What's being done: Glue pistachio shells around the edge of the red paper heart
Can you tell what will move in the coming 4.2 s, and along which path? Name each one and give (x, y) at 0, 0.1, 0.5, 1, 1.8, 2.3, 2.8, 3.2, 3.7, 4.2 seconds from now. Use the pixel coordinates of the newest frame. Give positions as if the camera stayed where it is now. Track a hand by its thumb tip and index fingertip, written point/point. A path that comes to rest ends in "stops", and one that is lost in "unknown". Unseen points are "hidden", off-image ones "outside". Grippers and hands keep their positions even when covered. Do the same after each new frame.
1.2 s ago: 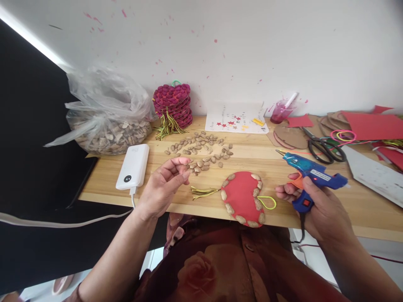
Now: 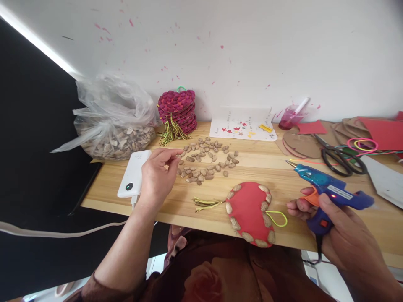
left hand: (177, 158)/(182, 152) (179, 156)/(183, 149) (185, 155)/(192, 151) (202, 143)/(201, 146) (201, 155)/(204, 157) (199, 154)/(203, 154) (204, 144)/(202, 141) (204, 142)/(200, 139) (198, 152)/(201, 152) (198, 153)/(202, 155)

